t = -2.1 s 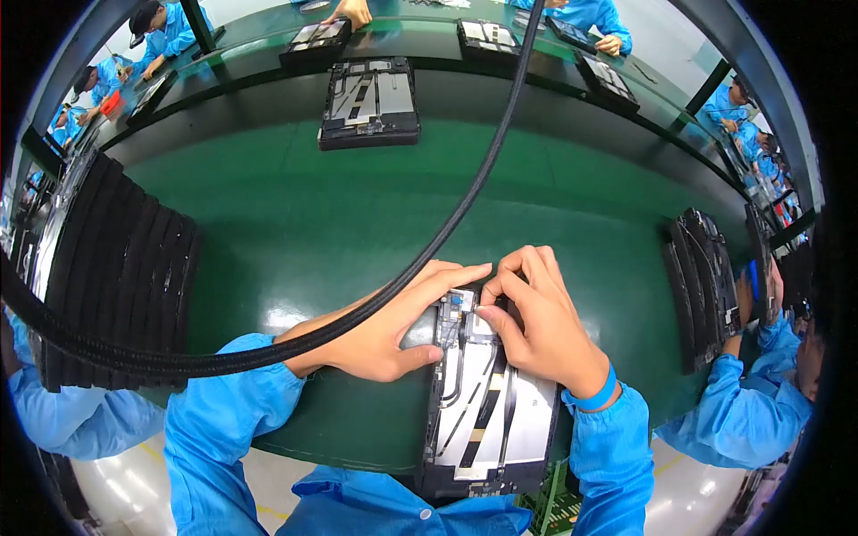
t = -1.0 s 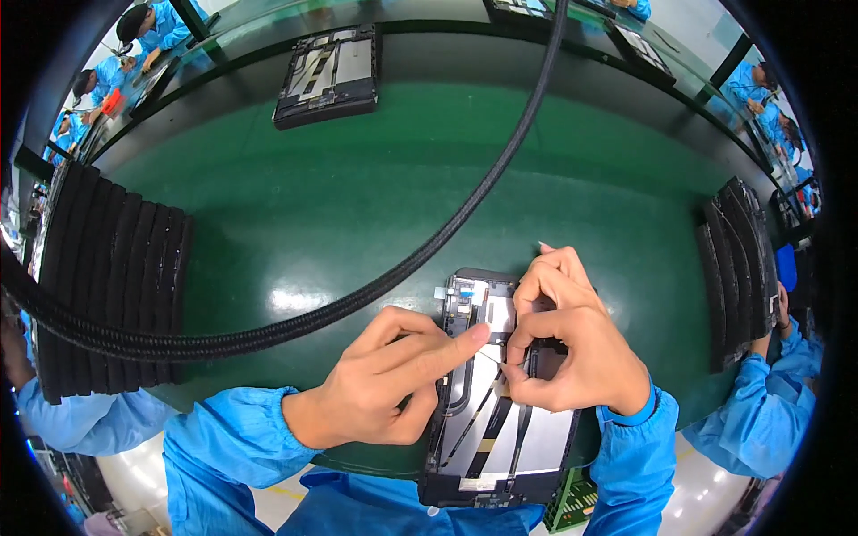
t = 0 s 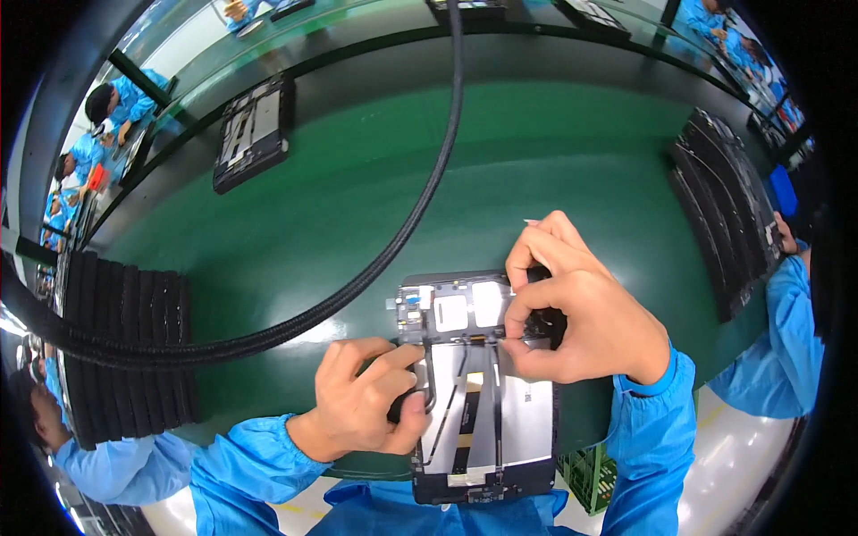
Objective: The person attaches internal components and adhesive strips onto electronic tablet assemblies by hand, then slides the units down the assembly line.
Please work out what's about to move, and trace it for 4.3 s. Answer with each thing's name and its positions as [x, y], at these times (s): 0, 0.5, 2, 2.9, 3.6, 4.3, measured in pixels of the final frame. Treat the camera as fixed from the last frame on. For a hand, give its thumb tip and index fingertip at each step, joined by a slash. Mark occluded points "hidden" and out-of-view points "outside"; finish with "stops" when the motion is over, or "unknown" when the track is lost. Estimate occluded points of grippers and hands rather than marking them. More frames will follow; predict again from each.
open black tablet assembly: [480, 389] [531, 405] stops
left hand: [418, 390]/[406, 375] [501, 441]/[554, 394] [550, 400]/[562, 383] [534, 400]/[559, 371] [542, 397]/[550, 374] [505, 374]/[532, 355]
right hand: [522, 348]/[524, 335] [600, 337]/[607, 327] [614, 336]/[617, 328] [553, 312]/[561, 301] [582, 335]/[538, 252] [597, 332]/[550, 251]

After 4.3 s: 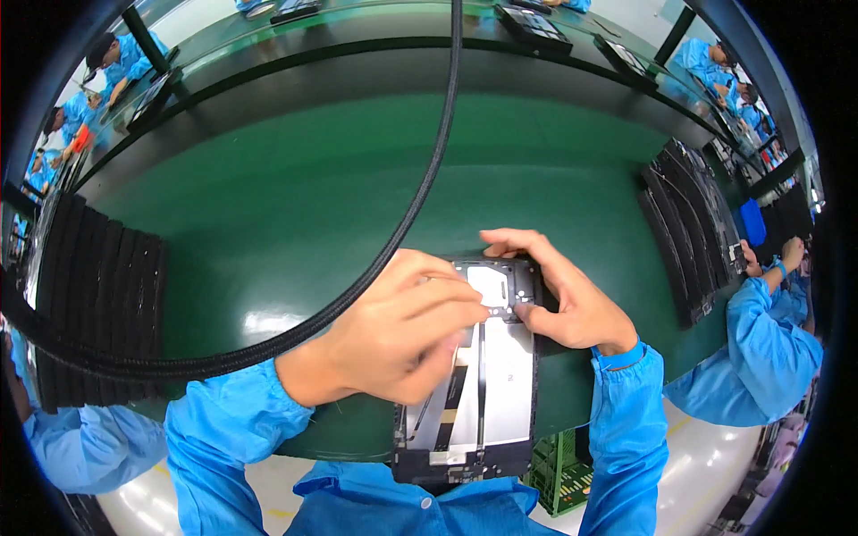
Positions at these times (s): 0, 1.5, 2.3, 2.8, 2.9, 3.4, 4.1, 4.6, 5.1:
open black tablet assembly: [469, 373] [352, 397] [404, 394] [391, 375] [396, 366] [412, 342] [427, 360] [464, 370] [454, 160]
open black tablet assembly: [701, 214] [701, 214] [701, 214] [701, 214] [701, 214] [701, 214] [701, 214] [701, 214] [670, 198]
left hand: [444, 344]/[468, 327] [373, 416]/[376, 402] [365, 395]/[374, 381] [375, 374]/[376, 361] [375, 371]/[376, 360] [369, 348]/[374, 330] [363, 350]/[374, 326] [387, 445]/[403, 432] [411, 261]/[432, 257]
right hand: [526, 316]/[489, 242] [430, 354]/[415, 343] [417, 342]/[409, 334] [414, 314]/[413, 309] [409, 311]/[412, 306] [404, 298]/[394, 272] [406, 295]/[407, 244] [549, 259]/[570, 201] [669, 249]/[699, 212]

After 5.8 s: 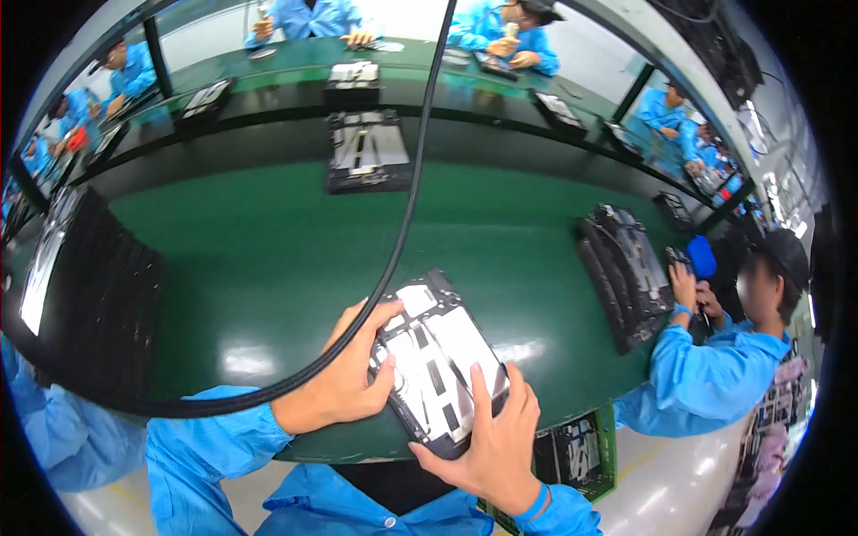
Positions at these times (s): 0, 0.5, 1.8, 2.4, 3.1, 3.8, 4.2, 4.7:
open black tablet assembly: [440, 364] [404, 392] [408, 377] [408, 373] [410, 378] stops
left hand: [383, 358]/[392, 304] [341, 354]/[358, 291] [350, 365]/[389, 300] [349, 365]/[366, 335] [346, 379]/[356, 349] [399, 410]/[444, 389] [418, 385]/[436, 356] [426, 387]/[436, 361]
right hand: [423, 443]/[478, 369] [394, 339]/[381, 302] [399, 346]/[404, 336] [406, 359]/[414, 348] [398, 355]/[408, 345] [447, 334]/[457, 332] stops

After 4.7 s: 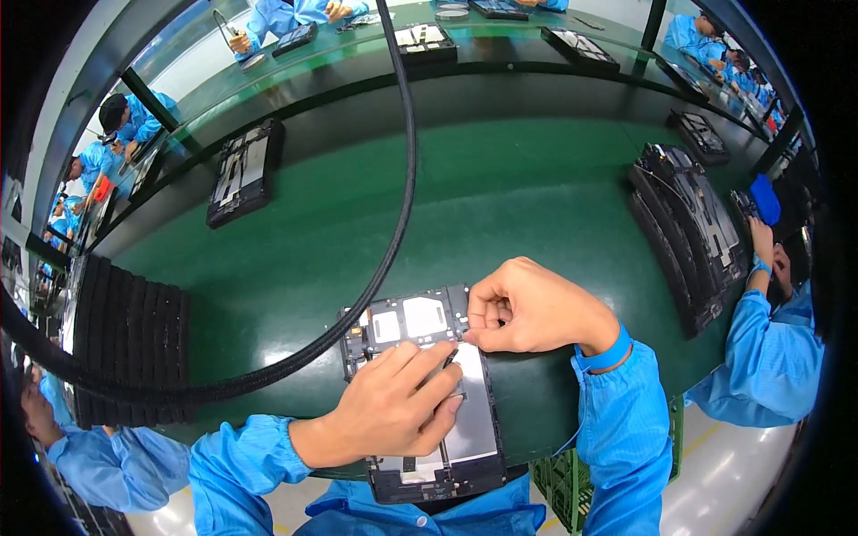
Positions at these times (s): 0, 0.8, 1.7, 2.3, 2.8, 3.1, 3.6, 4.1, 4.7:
left hand: [447, 400]/[454, 372] [448, 396]/[461, 357] [431, 381]/[436, 361] [430, 380]/[454, 353] [425, 378]/[454, 351] stops
right hand: [472, 341]/[483, 336] [438, 321]/[445, 308] [446, 322]/[439, 291] [436, 315]/[455, 287] [425, 314]/[455, 290] [432, 315]/[453, 286] [442, 326]/[452, 292] stops

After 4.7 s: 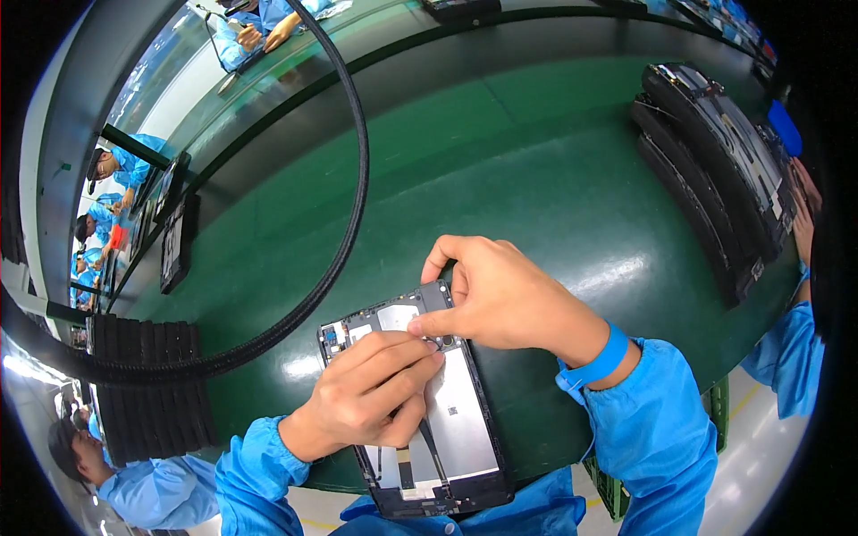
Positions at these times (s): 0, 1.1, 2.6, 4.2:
left hand: [406, 386]/[436, 359] [330, 362]/[324, 343] [377, 462]/[375, 453] [368, 430]/[367, 418]
right hand: [420, 329]/[439, 283] [441, 304]/[424, 236] [384, 408]/[377, 408] [375, 396]/[371, 387]

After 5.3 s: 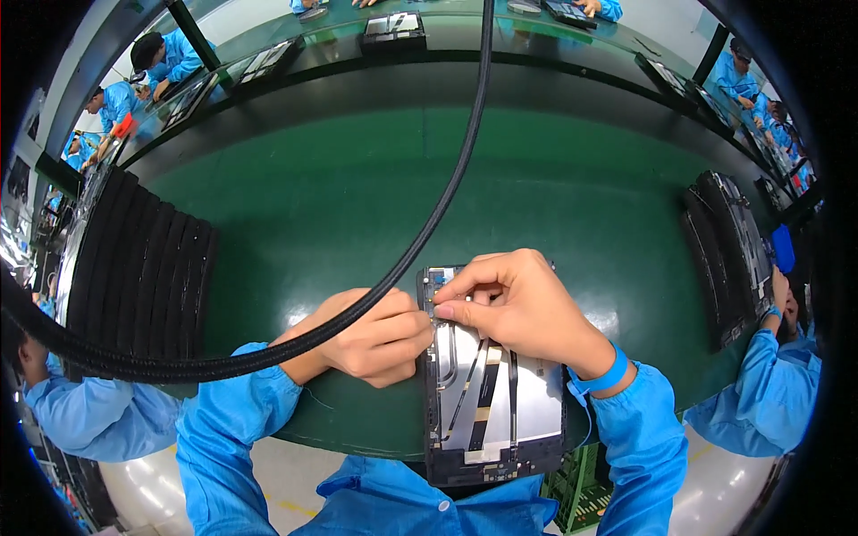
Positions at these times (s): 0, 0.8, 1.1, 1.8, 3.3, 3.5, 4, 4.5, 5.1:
open black tablet assembly: [493, 375] [495, 385] [500, 382] [447, 135] [353, 95] stops
open black tablet assembly: [737, 248] [737, 248] [737, 248] [729, 219] [502, 381] [503, 382] [502, 377] stops
left hand: [409, 349]/[427, 334] [413, 334]/[439, 323] [400, 335]/[416, 319] [433, 217]/[461, 201] [439, 340]/[485, 268] [439, 345]/[489, 270] [439, 345]/[497, 273] [445, 343]/[499, 262] [443, 329]/[486, 255]
right hand: [442, 312]/[443, 304] [453, 307]/[444, 272] [626, 278]/[643, 216] [721, 270]/[760, 219] [495, 298]/[505, 290] [496, 301]/[508, 290] [500, 310]/[509, 299] [511, 327]/[519, 317] [516, 336]/[523, 323]

